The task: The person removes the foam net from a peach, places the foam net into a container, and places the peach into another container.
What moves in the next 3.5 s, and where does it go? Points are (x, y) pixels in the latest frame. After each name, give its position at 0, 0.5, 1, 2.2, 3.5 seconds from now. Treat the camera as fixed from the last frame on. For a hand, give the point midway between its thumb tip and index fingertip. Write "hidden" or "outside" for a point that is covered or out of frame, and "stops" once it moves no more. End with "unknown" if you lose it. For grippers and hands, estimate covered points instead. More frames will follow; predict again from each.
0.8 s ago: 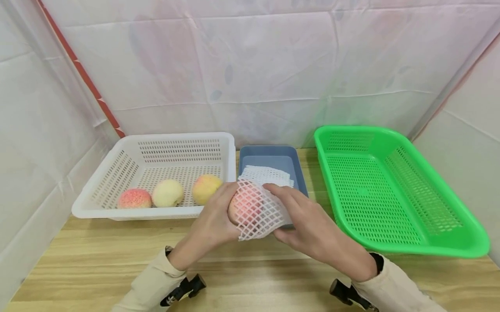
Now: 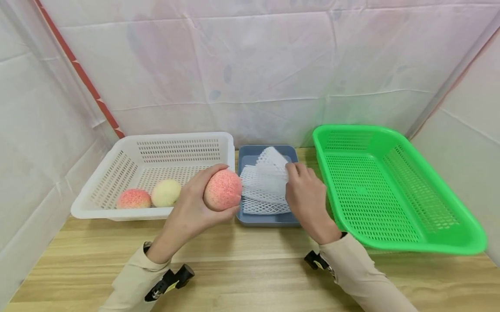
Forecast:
pink peach: (223, 191) (219, 190) (218, 190) (188, 179) (179, 162)
white foam net: (270, 173) (260, 181) stops
left hand: (240, 189) (236, 187) (235, 186) (203, 176) (189, 165)
right hand: (300, 175) (271, 190) (272, 190) (240, 183) (242, 183)

